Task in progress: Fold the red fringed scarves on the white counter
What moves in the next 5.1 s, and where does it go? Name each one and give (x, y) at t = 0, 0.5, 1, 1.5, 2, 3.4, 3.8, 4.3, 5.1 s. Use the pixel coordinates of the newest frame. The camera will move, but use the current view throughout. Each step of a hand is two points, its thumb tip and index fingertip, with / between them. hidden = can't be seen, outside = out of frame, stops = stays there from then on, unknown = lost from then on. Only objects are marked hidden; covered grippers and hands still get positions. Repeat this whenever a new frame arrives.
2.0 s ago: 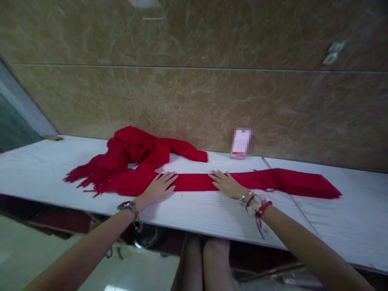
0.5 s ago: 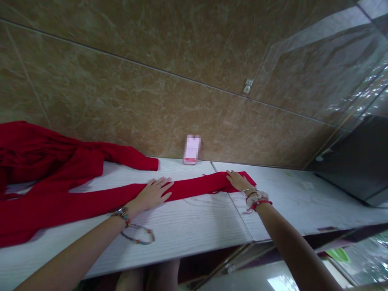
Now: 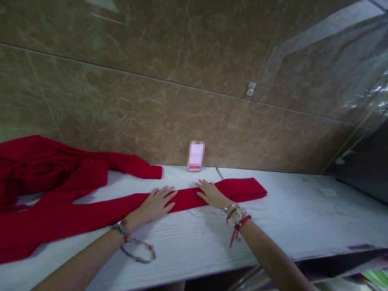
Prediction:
red fringed scarf: (133, 205) (133, 205) (133, 205) (133, 205) (133, 205) (133, 205) (133, 205) (149, 209) (152, 208)
left hand: (172, 204)/(176, 193) (184, 195)/(186, 189) (181, 196)/(184, 190) (184, 203)/(185, 191) (179, 203)/(179, 190) (15, 232)/(34, 210) outside/(20, 216) outside/(19, 224) outside
right hand: (198, 194)/(195, 185) (198, 195)/(195, 186) (202, 195)/(196, 189) (193, 201)/(189, 191) (195, 200)/(191, 190) (176, 210)/(172, 200) (103, 232)/(98, 216) (101, 225)/(93, 222) (97, 222)/(91, 221)

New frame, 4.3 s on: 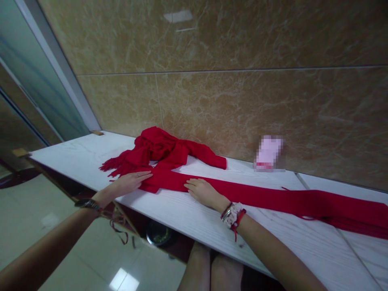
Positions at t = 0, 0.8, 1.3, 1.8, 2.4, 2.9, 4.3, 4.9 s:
red fringed scarf: (236, 192) (231, 193) (232, 193) (233, 192) (234, 192) (204, 184) stops
left hand: (140, 181)/(152, 175) (130, 177)/(144, 171) (132, 178)/(146, 172) (127, 173)/(141, 168) (135, 180)/(150, 173) (163, 187)/(171, 181) (168, 188)/(177, 182) (207, 191)/(212, 183)
right hand: (188, 191)/(183, 188) (186, 188)/(181, 186) (185, 193)/(178, 188) (191, 192)/(180, 187) (191, 192)/(180, 189) (190, 192)/(182, 187) (201, 191)/(195, 183) (242, 195)/(235, 185)

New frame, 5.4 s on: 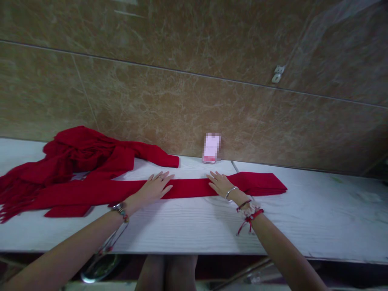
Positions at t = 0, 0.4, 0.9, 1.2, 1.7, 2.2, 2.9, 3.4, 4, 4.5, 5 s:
red fringed scarf: (173, 188) (173, 188) (173, 188) (173, 188) (173, 188) (173, 188) (173, 188) (173, 188) (168, 179) (165, 182) (181, 185)
left hand: (170, 186)/(173, 178) (187, 182)/(189, 177) (187, 183)/(189, 177) (187, 183)/(188, 177) (190, 186)/(195, 179) (190, 190)/(193, 182) (185, 188)/(186, 179) (187, 188)/(192, 181) (198, 194)/(199, 179) (196, 186)/(197, 179) (201, 181)/(200, 180)
right hand: (209, 185)/(206, 176) (202, 188)/(199, 179) (199, 196)/(193, 190) (208, 195)/(197, 189) (235, 189)/(225, 184) (237, 182)/(228, 182) (237, 186)/(228, 181) (214, 195)/(207, 187) (210, 190)/(203, 189) (203, 189)/(204, 192) (204, 190)/(202, 190)

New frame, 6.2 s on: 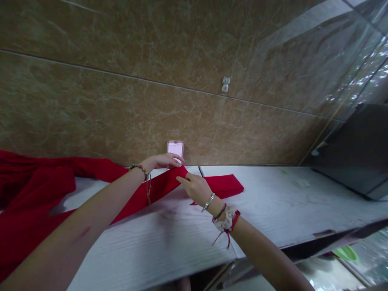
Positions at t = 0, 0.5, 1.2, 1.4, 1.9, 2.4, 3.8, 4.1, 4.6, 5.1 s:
red fringed scarf: (161, 185) (183, 195) (171, 196) (171, 196) (169, 197) (169, 197) (166, 197) (162, 195) (151, 200) (160, 200)
left hand: (182, 168)/(185, 164) (216, 177)/(213, 164) (211, 191)/(216, 181) (221, 193)/(221, 180) (216, 192)/(219, 184) (212, 194)/(220, 188) (214, 198)/(219, 191) (202, 202)/(210, 196) (187, 207)/(190, 191) (150, 212)/(157, 199)
right hand: (183, 183)/(175, 178) (235, 166)/(226, 164) (245, 184)/(236, 179) (244, 185)/(236, 178) (244, 186)/(238, 181) (243, 187)/(237, 183) unknown

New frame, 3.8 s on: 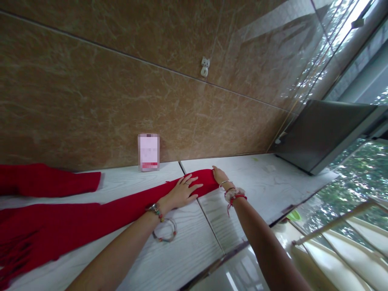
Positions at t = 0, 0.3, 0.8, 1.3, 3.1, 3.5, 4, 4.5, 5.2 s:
red fringed scarf: (139, 204) (134, 202) (119, 212) (131, 209) (127, 212) (127, 212) (127, 212) (121, 213) (124, 210)
left hand: (197, 195)/(202, 186) (184, 202)/(192, 194) (167, 211)/(170, 192) (117, 227)/(127, 208) outside outside (16, 230)/(45, 212) (53, 237)/(69, 215) (98, 213)/(97, 209)

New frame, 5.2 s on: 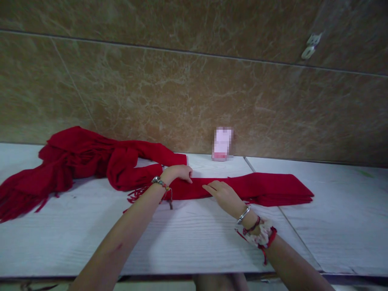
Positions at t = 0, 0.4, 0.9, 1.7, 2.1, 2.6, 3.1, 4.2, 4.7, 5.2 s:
red fringed scarf: (209, 188) (208, 188) (208, 188) (269, 170) (274, 187) (278, 187) (273, 188) (276, 188) (264, 188) (209, 181)
left hand: (190, 184)/(189, 181) (193, 181)/(194, 180) (200, 180)/(203, 177) (271, 145)/(270, 136) (255, 177)/(258, 173) (270, 178)/(268, 180) (266, 175)/(267, 177) (288, 182)/(278, 177) (277, 199)/(269, 179) (209, 188)/(213, 172)
right hand: (211, 192)/(202, 188) (206, 192)/(204, 192) (205, 193)/(200, 191) (297, 147)/(289, 149) (302, 183)/(302, 176) (317, 184)/(307, 174) (310, 190)/(290, 176) (290, 176)/(279, 170) (276, 181)/(267, 175) (215, 174)/(215, 165)

